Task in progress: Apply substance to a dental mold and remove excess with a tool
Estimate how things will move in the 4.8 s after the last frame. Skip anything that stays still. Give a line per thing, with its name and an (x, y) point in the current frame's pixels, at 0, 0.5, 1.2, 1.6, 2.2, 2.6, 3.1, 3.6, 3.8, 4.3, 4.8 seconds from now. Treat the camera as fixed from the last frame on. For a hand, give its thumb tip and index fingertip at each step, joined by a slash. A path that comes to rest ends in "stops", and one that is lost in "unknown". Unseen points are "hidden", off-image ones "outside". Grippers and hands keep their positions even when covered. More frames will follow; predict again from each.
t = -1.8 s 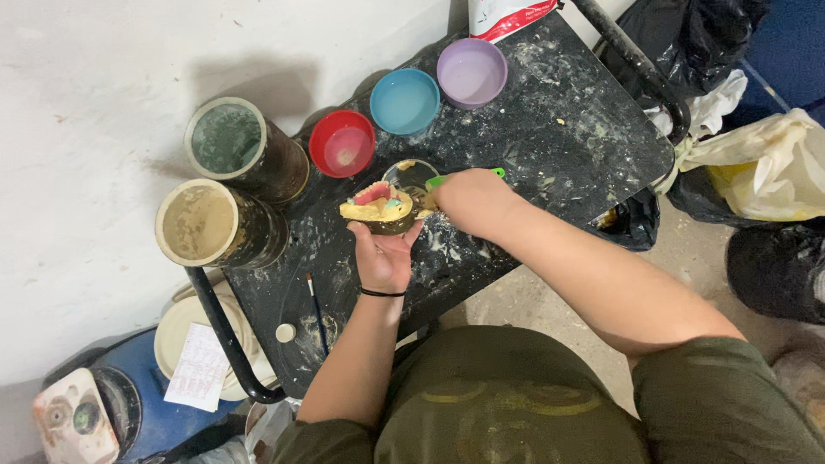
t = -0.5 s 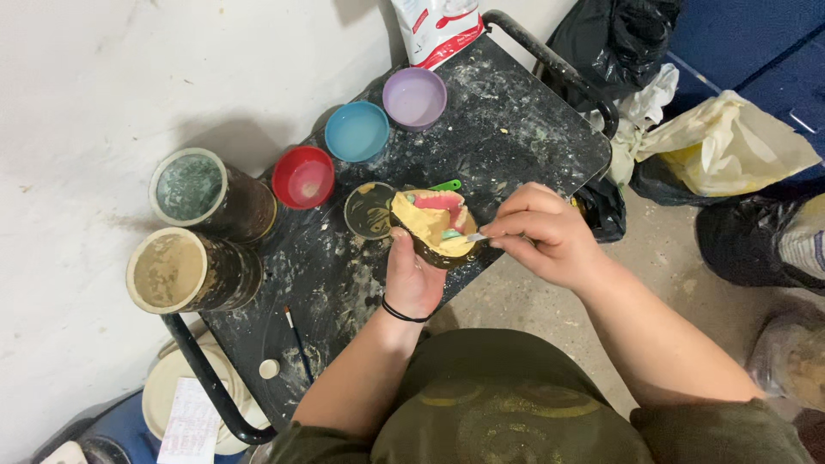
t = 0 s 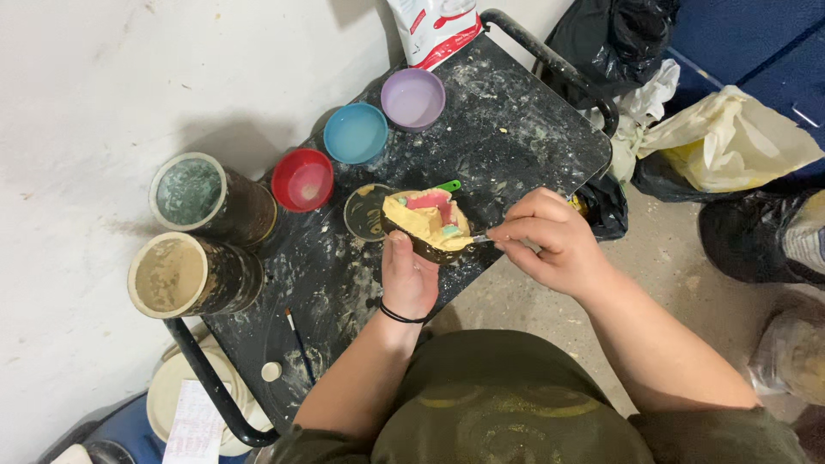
dental mold with yellow plaster and pink denture: (428, 223) (428, 225) (432, 232) (436, 240) (439, 244) (441, 248) (442, 249) (440, 244) (441, 243) (438, 240) (437, 233)
metal dental spatula: (477, 238) (477, 241) (485, 244) (491, 248) (493, 259) (499, 259) (500, 264) (509, 253) (496, 255) (507, 239) (490, 256)
left hand: (393, 230)/(403, 194) (391, 233)/(410, 196) (394, 236)/(426, 199) (385, 239)/(437, 204) (384, 241)/(441, 210) (386, 248)/(445, 214) (387, 245)/(445, 212) (385, 243)/(441, 209) (387, 238)/(443, 207) (386, 236)/(442, 207) (402, 246)/(415, 196)
right hand: (498, 235)/(494, 237) (495, 235)/(494, 243) (501, 240)/(505, 242) (506, 239)/(508, 245) (508, 249)/(506, 255) (512, 246)/(510, 252) (517, 251)/(515, 259) (525, 243)/(522, 247) (509, 247)/(508, 251) (524, 237)/(521, 236) (511, 250)/(507, 256)

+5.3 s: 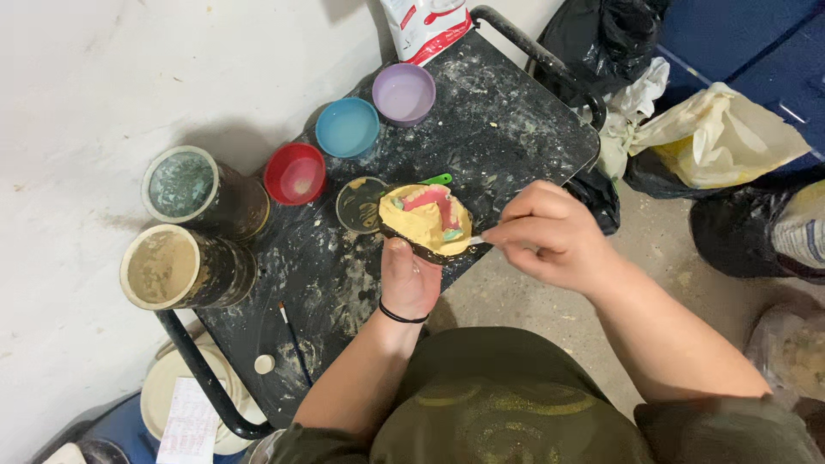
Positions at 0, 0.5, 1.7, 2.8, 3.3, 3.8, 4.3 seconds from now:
dental mold with yellow plaster and pink denture: (425, 222) (423, 220) (445, 223) (453, 231) (445, 227) stops
metal dental spatula: (476, 240) (482, 234) (521, 205) (511, 212) (507, 215) (387, 222) (397, 227)
left hand: (392, 233)/(408, 182) (382, 229)/(415, 188) (403, 211)/(445, 206) (411, 212)/(432, 224) (394, 225)/(409, 228) (393, 237)/(358, 171) (394, 224)/(360, 169)
right hand: (499, 232)/(491, 240) (503, 225)/(502, 234) (523, 201)/(511, 213) (513, 208)/(500, 216) (507, 211)/(497, 218) (409, 237)/(390, 220) (422, 238)/(406, 224)

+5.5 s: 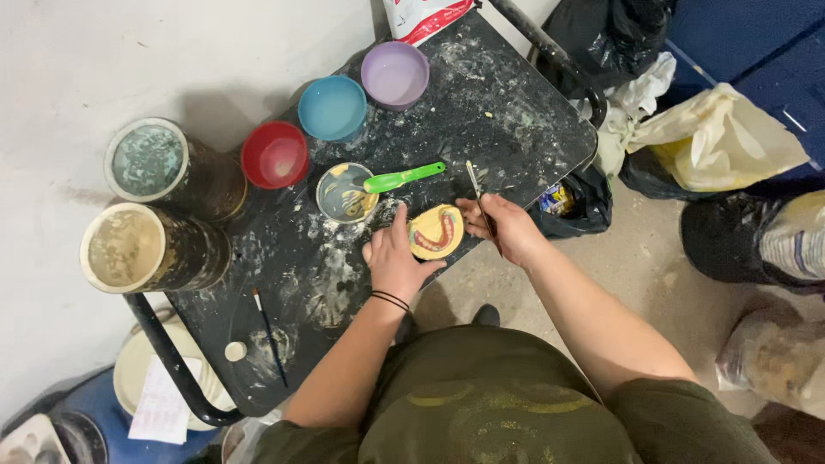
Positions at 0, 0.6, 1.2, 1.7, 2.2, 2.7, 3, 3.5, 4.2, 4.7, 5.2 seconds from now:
dental mold with yellow plaster and pink denture: (436, 232) (418, 197) (402, 199) (399, 205) (396, 209) (405, 207) (409, 213) (417, 222) (417, 223) (401, 218) (397, 216)
metal dental spatula: (482, 201) (529, 182) (464, 233) (450, 231) (457, 232) (460, 227) (463, 225) (468, 234) (473, 233) (468, 243) (464, 241)
left hand: (442, 265)/(400, 207) (418, 229)/(376, 173) (359, 191)/(421, 168) (364, 195)/(419, 175) (362, 191)/(422, 178) (369, 185)/(432, 181) (373, 187)/(438, 185) (373, 191)/(436, 179) (373, 202)/(437, 168) (352, 217)/(392, 157) (349, 214)/(394, 159)
right hand: (483, 194)/(473, 209) (541, 186)/(513, 211) (480, 232)/(472, 222) (470, 226)/(463, 221) (472, 229)/(468, 223) (477, 224)/(472, 221) (480, 220)/(474, 217) (486, 228)/(482, 226) (499, 228)/(495, 227) (494, 244)/(489, 245) (487, 240)/(483, 239)

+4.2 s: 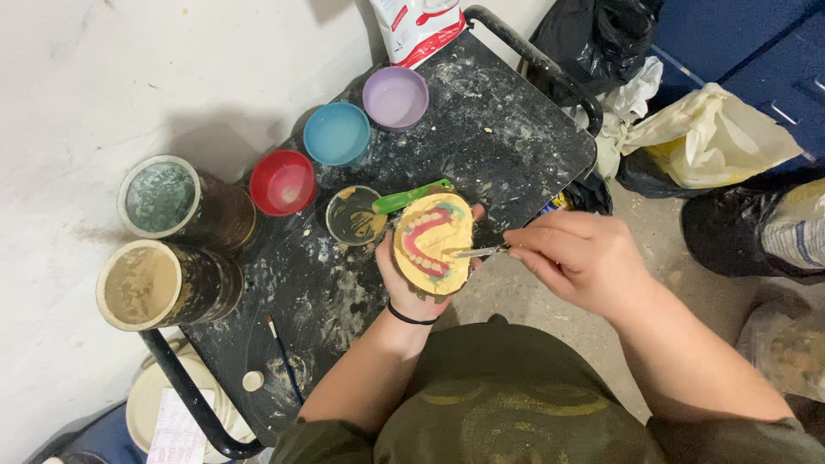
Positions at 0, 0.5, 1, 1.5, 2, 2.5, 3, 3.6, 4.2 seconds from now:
dental mold with yellow plaster and pink denture: (433, 244) (418, 241) (414, 239) (424, 241) (430, 241) (440, 234) (445, 231) (442, 229) (423, 217)
metal dental spatula: (490, 250) (485, 260) (481, 259) (481, 242) (490, 223) (478, 228) (488, 236) (498, 228) (506, 236)
left hand: (385, 224)/(445, 187) (367, 241)/(402, 180) (363, 238)/(403, 181) (378, 234)/(420, 185) (389, 224)/(439, 196) (404, 212)/(446, 201) (411, 207)/(450, 198) (409, 200)/(454, 194) (378, 207)/(432, 187)
right hand: (515, 244)/(510, 243) (511, 260)/(506, 261) (503, 256)/(500, 256) (501, 237)/(496, 238) (511, 224)/(507, 219) (496, 227)/(494, 222) (505, 232)/(501, 232) (514, 229)/(512, 225) (518, 245)/(519, 235)

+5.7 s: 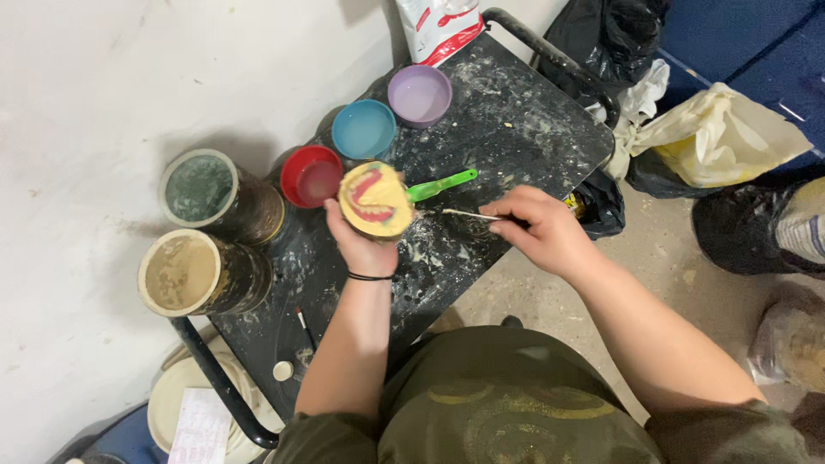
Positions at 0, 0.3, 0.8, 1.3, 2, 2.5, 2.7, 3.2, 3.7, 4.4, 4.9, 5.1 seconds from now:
dental mold with yellow plaster and pink denture: (376, 201) (442, 203) (466, 203) (470, 200) (462, 193) (466, 196) (467, 195) (463, 198) (473, 203) (474, 203) (476, 208) (477, 210)
metal dental spatula: (483, 217) (504, 237) (536, 231) (525, 227) (519, 224) (530, 216) (529, 219) (530, 225) (536, 229) (533, 234) (537, 225) (538, 223)
left hand: (326, 197)/(369, 168) (392, 195)/(428, 174) (422, 195)/(447, 176) (425, 195)/(444, 171) (419, 196)/(430, 170) (421, 198)/(432, 170) (423, 197)/(434, 169) (416, 200)/(435, 173) (431, 192)/(471, 164) (430, 190)/(470, 167) (433, 187)/(484, 168) (435, 189)/(494, 173)
right hand: (493, 224)/(486, 214) (522, 240)/(511, 232) (564, 233)/(550, 227) (550, 224)/(542, 221) (542, 229)/(535, 227) (546, 215)/(540, 213) (547, 219)/(541, 215) (550, 222)/(540, 221) (552, 224)/(546, 223) (551, 232)/(544, 231) (555, 220)/(550, 219) (557, 219)/(548, 220)

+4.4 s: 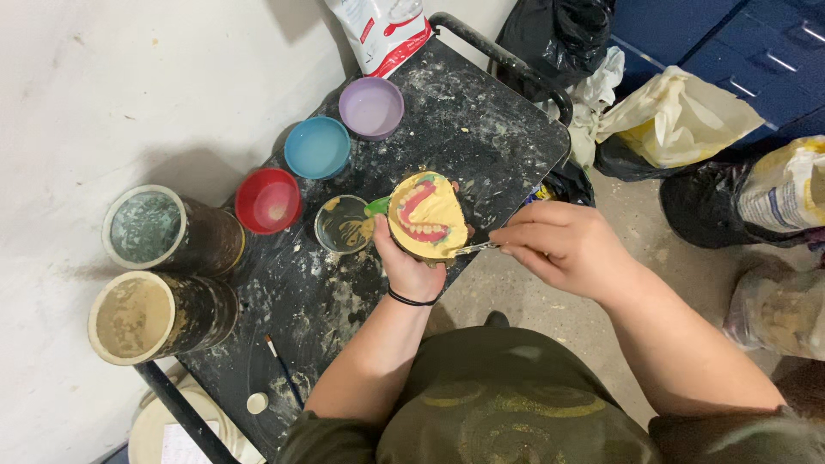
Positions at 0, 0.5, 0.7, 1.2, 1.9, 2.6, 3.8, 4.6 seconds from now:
dental mold with yellow plaster and pink denture: (427, 217) (430, 220) (433, 222) (434, 223) (432, 217) (432, 222) (441, 230) (441, 228)
metal dental spatula: (483, 246) (487, 236) (489, 234) (487, 232) (481, 243) (487, 228) (512, 201) (504, 212)
left hand: (379, 208)/(421, 179) (384, 204)/(435, 178) (387, 205)/(447, 182) (389, 200)/(444, 178) (387, 199)/(428, 178) (389, 201)/(444, 183) (394, 197)/(456, 187) (397, 199)/(457, 187)
right hand: (500, 242)/(494, 242) (505, 229)/(499, 229) (506, 228)/(498, 230) (504, 224)/(498, 228) (498, 241)/(492, 241) (507, 221)/(499, 222) (530, 202)/(528, 198) (522, 216)/(520, 211)

